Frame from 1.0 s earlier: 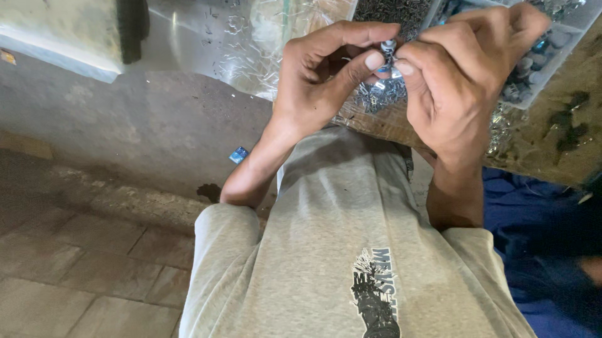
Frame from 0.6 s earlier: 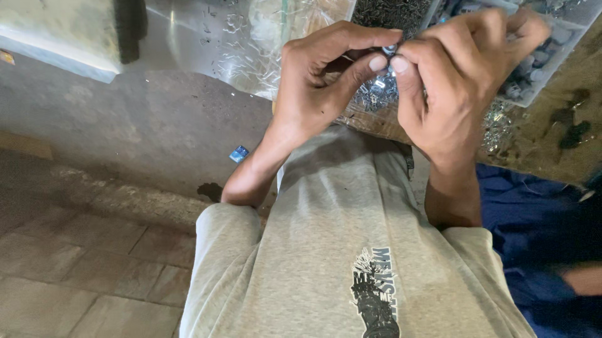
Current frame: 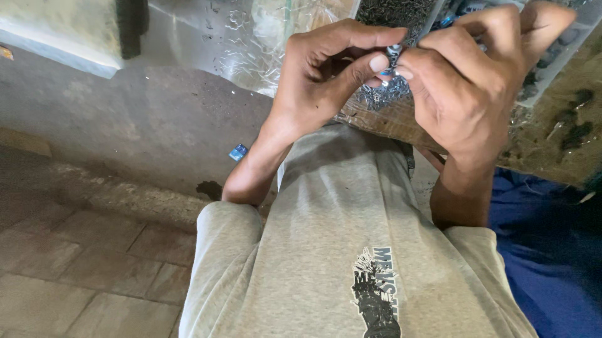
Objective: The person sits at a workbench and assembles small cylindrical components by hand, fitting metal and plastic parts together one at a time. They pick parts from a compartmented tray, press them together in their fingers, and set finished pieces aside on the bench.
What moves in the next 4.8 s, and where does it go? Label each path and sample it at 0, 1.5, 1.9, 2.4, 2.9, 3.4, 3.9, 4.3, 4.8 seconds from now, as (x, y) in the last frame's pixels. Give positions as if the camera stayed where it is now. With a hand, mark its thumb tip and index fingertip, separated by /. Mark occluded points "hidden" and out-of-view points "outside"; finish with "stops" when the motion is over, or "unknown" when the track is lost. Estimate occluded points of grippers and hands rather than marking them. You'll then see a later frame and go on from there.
small gray lock cylinder with blue end: (391, 61) (391, 54) (389, 49) (393, 44) (382, 40) (394, 45) (395, 42) (392, 46) (390, 48)
left hand: (386, 61)/(397, 36) (385, 57)/(393, 35) (381, 50)/(388, 30) (381, 46)/(386, 24) (369, 44)/(373, 22) (387, 46)/(392, 26) (385, 42)/(390, 24) (385, 53)/(386, 33) (381, 53)/(382, 30)
right hand: (412, 72)/(416, 61) (411, 61)/(416, 53) (405, 44)/(434, 46) (414, 32)/(419, 40) (414, 38)/(424, 15) (414, 37)/(419, 37) (417, 18)/(436, 28) (400, 46)/(417, 46) (415, 45)/(429, 50)

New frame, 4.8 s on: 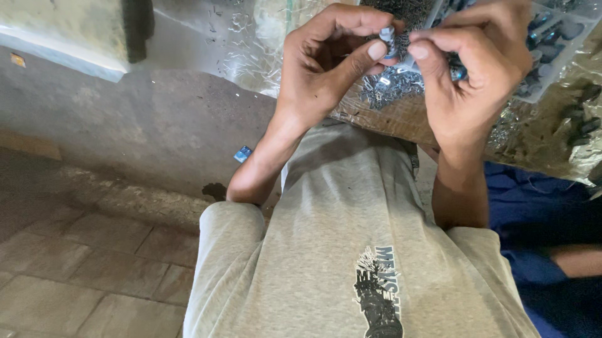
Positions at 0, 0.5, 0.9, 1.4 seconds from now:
small gray lock cylinder with blue end: (388, 43) (392, 55) (393, 67) (370, 66)
left hand: (380, 48)/(380, 26) (382, 64)/(385, 40) (386, 72)/(388, 56) (359, 68)/(358, 52)
right hand: (413, 39)/(428, 45) (412, 55)/(416, 57) (411, 73)/(437, 59) (590, 145)/outside

